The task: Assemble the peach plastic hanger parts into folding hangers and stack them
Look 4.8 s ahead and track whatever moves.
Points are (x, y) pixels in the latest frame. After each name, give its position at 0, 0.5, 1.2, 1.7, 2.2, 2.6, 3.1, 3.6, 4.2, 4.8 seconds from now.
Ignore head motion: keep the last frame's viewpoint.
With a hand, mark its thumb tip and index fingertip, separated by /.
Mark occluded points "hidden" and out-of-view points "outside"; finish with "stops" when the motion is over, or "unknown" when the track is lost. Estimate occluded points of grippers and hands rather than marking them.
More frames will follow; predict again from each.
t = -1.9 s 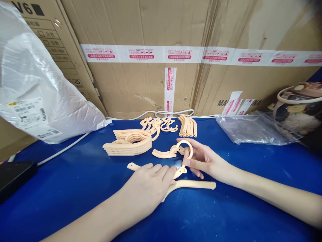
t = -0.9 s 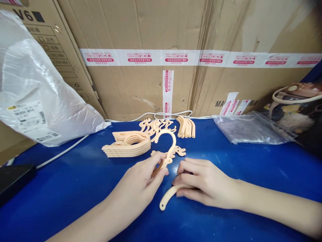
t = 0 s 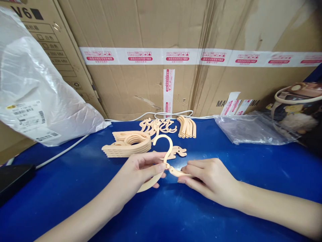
peach hanger hook: (170, 141) (174, 146) (177, 148) (176, 148) (177, 150) (180, 150) (179, 149) (188, 150) (189, 152) (187, 154)
peach hanger arm: (150, 183) (146, 191) (147, 195) (147, 197) (156, 175) (121, 180) (125, 180) (183, 184) (192, 177) (186, 187)
peach hanger arm: (181, 174) (183, 174) (183, 178) (183, 180) (187, 179) (189, 163) (186, 149) (191, 143) (189, 145) (190, 150)
left hand: (168, 165)/(172, 157) (170, 169)/(173, 163) (174, 175)/(174, 168) (177, 176)/(172, 171) (172, 174)/(175, 170) (173, 177)/(180, 163) (176, 187)/(184, 170) (177, 187)/(175, 187) (177, 190)/(177, 161) (145, 169)/(171, 152)
right hand: (181, 180)/(184, 182) (181, 179)/(185, 180) (182, 184)/(188, 182) (183, 184)/(186, 183) (181, 182)/(188, 184) (183, 173)/(184, 166) (186, 166)/(181, 165) (197, 155)/(191, 155) (194, 150)/(193, 157) (187, 195)/(189, 183)

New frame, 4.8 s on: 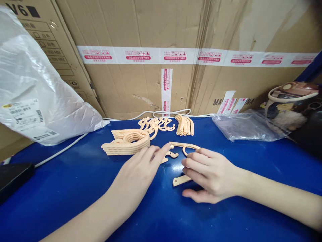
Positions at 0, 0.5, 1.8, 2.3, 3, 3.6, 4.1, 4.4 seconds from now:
peach hanger hook: (185, 149) (183, 148) (185, 148) (185, 149) (184, 153) (183, 152) (184, 150) (176, 148)
peach hanger arm: (183, 179) (177, 178) (181, 169) (180, 169) (180, 172) (179, 172) (181, 175) (182, 165)
peach hanger arm: (187, 145) (188, 143) (189, 141) (189, 143) (189, 147) (188, 146) (188, 143) (177, 142)
small peach hanger end piece: (164, 155) (161, 158) (168, 172) (167, 172) (165, 175) (164, 175) (163, 166) (162, 161)
left hand: (144, 164)/(169, 147) (163, 158)/(165, 144) (172, 173)/(163, 169) (171, 173)/(160, 173) (170, 174)/(161, 174) (169, 173)/(160, 178) (173, 179)/(167, 181) (169, 174)/(165, 175)
right hand: (184, 186)/(186, 176) (182, 179)/(180, 174) (183, 174)/(179, 169) (183, 174)/(181, 173) (182, 175)/(176, 173) (181, 176)/(175, 173) (181, 180)/(176, 171) (190, 146)/(189, 153)

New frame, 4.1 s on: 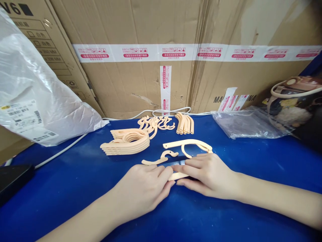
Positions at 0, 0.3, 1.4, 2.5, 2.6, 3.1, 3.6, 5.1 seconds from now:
peach hanger hook: (183, 149) (176, 148) (178, 147) (172, 158) (174, 159) (183, 189) (175, 181) hidden
peach hanger arm: (180, 175) (182, 165) (181, 173) (181, 179) (182, 181) (170, 219) (158, 217) (144, 163)
peach hanger arm: (188, 142) (176, 141) (180, 134) (188, 160) (191, 156) (194, 205) (182, 194) (175, 170)
small peach hanger end piece: (162, 167) (161, 161) (167, 166) hidden hidden (180, 173) (172, 164) (174, 150)
small peach hanger end piece: (162, 158) (162, 158) (162, 158) (162, 158) (162, 158) (162, 159) (208, 141) (189, 162)
left hand: (172, 179)/(167, 181) (168, 174)/(164, 175) (157, 169)/(170, 178) (166, 181)/(173, 181) (167, 183)/(175, 183) (166, 187)/(174, 203) (167, 179)/(171, 177) (179, 173)/(176, 175)
right hand: (181, 181)/(175, 171) (189, 146)/(189, 152) (186, 143)/(181, 145) (185, 162)/(182, 166) (185, 157)/(182, 158) (179, 154)/(177, 155) (198, 124)/(192, 127) (191, 162)/(189, 169)

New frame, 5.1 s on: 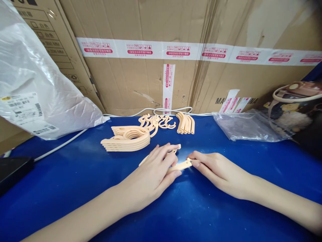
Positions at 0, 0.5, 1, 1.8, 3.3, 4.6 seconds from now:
peach hanger hook: hidden hidden hidden (167, 162) (171, 160) (182, 164)
peach hanger arm: (145, 160) (145, 160) (145, 162) hidden hidden (172, 182)
peach hanger arm: (176, 168) (180, 168) (180, 168) (177, 177) (183, 195) (192, 174)
small peach hanger end piece: (175, 149) (176, 151) (176, 152) (169, 151) (164, 142) (169, 161)
small peach hanger end piece: (191, 161) (194, 162) (192, 164) (202, 171) (185, 174) (182, 156)
left hand: (179, 172)/(177, 173) (180, 173)/(178, 174) (180, 173)/(180, 176) (167, 167)/(174, 167) (159, 158)/(174, 152) (163, 170)/(178, 151)
right hand: (192, 161)/(189, 168) (190, 168)/(191, 173) (192, 169)/(197, 173) (198, 174)/(197, 178) (206, 196)/(188, 189) (196, 173)/(188, 163)

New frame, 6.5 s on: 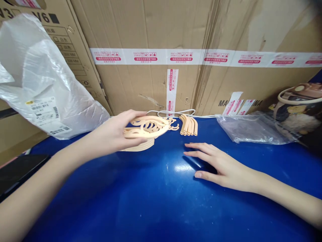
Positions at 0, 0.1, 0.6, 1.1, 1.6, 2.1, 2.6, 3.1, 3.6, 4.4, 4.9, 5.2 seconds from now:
peach hanger hook: (150, 125) (141, 125) (138, 131) stops
peach hanger arm: (150, 119) (140, 120) (135, 126) stops
peach hanger arm: (147, 134) (139, 135) (135, 138) (136, 138) (135, 139) (133, 139) stops
small peach hanger end piece: (138, 123) (129, 124) hidden hidden hidden hidden hidden hidden hidden hidden hidden hidden
small peach hanger end piece: (135, 132) (126, 132) hidden hidden hidden hidden hidden hidden hidden hidden hidden hidden
left hand: (148, 138)/(148, 116) (138, 136)/(139, 117) (133, 135)/(135, 123) (133, 141)/(135, 125) (132, 137)/(134, 121) (114, 145)/(109, 142) (117, 146)/(112, 144) unknown

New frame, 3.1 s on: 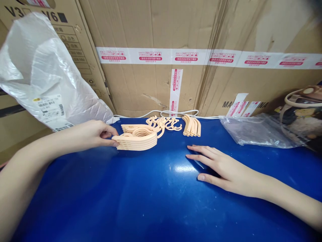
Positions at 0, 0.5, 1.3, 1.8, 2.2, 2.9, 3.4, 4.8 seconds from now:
pair of peach hanger arms: (196, 126) (196, 126) (196, 126) (196, 126) (196, 126) (207, 130) (182, 177) (194, 183)

